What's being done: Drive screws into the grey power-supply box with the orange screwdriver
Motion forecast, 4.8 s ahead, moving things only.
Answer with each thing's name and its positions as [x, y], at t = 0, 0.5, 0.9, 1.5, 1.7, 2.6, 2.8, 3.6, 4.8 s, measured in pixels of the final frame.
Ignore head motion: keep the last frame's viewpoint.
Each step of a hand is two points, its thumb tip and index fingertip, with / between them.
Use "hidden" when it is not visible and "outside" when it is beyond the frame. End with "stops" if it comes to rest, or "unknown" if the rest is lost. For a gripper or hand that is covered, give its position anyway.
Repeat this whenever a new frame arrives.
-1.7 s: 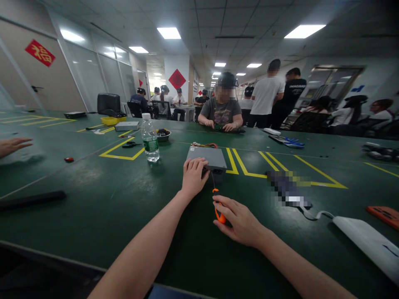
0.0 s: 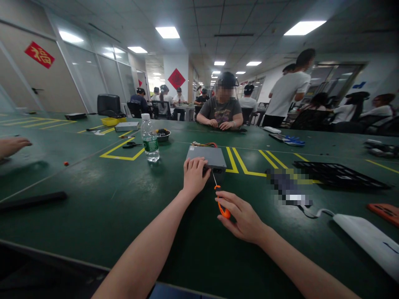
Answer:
orange screwdriver: [220, 198] [220, 197] [219, 197] [217, 200] [214, 200] [212, 201] [213, 200] [213, 200] [217, 200]
right hand: [224, 220]/[219, 204] [224, 217]/[219, 203] [222, 219]/[217, 205] [218, 218]/[214, 209] [214, 226]/[208, 208] [217, 226]/[209, 211] [218, 224]/[213, 212] [218, 224]/[210, 210] [218, 223]/[217, 210]

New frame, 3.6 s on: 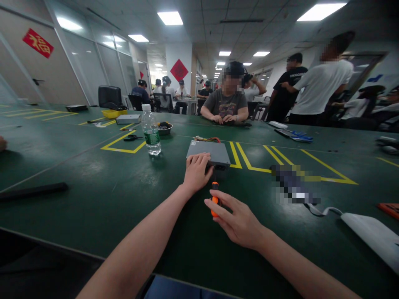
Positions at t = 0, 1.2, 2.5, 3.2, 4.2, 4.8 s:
orange screwdriver: [215, 195] [220, 195] [219, 196] [214, 197] [238, 194] [235, 194]
right hand: [220, 220]/[212, 205] [221, 218]/[220, 205] [218, 218]/[219, 205] [216, 219]/[212, 204] [240, 204]/[235, 201] [236, 215]/[230, 200]

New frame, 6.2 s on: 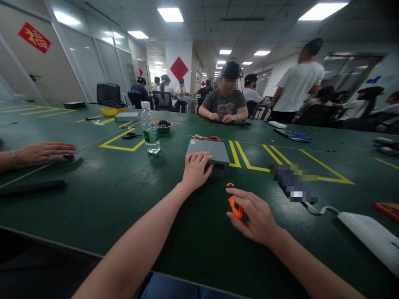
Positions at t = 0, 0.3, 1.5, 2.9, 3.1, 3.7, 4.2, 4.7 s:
orange screwdriver: [232, 195] [228, 196] [227, 196] [223, 196] [221, 195] [222, 192] [218, 195] [216, 195]
right hand: [232, 216]/[232, 204] [232, 220]/[224, 204] [226, 220]/[224, 206] [225, 217]/[219, 206] [224, 214]/[218, 203] [224, 212]/[220, 198] [218, 219]/[217, 204] [216, 221]/[216, 208]

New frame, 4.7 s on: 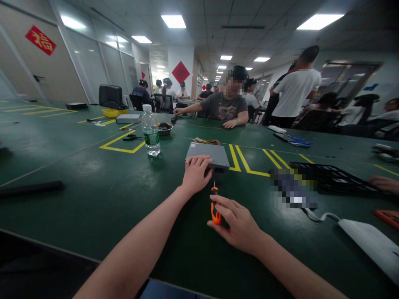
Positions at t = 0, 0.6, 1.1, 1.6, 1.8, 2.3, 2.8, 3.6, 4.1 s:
orange screwdriver: [215, 199] [213, 200] [214, 199] [212, 198] [213, 199] [214, 198] [215, 199] [220, 201] [230, 199]
right hand: [215, 225]/[215, 212] [215, 226]/[209, 208] [215, 225]/[210, 210] [214, 226]/[207, 210] [214, 225]/[211, 212] [214, 226]/[212, 213] [214, 225]/[212, 213] [221, 224]/[218, 211] [231, 218]/[227, 208]

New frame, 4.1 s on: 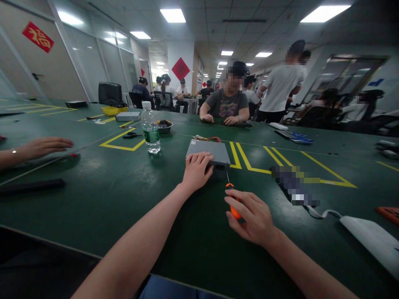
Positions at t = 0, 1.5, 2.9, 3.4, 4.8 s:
orange screwdriver: [231, 196] [224, 196] [225, 197] [225, 198] [218, 197]
right hand: [233, 215]/[228, 205] [227, 221]/[220, 205] [226, 221]/[219, 206] [223, 222]/[220, 206] [221, 223]/[219, 208]

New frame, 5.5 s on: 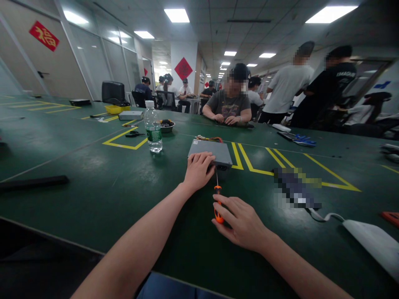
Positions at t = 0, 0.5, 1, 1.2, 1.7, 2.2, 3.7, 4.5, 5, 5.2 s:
orange screwdriver: [218, 199] [219, 197] [217, 197] [214, 197] [215, 196] [214, 197] [218, 197] [216, 197] [224, 198] [230, 196]
right hand: [219, 223]/[215, 210] [218, 223]/[219, 210] [217, 223]/[217, 211] [217, 225]/[210, 208] [217, 223]/[210, 206] [216, 223]/[211, 207] [216, 223]/[217, 208] [216, 223]/[214, 209] [221, 212]/[220, 204] [232, 209]/[229, 205]

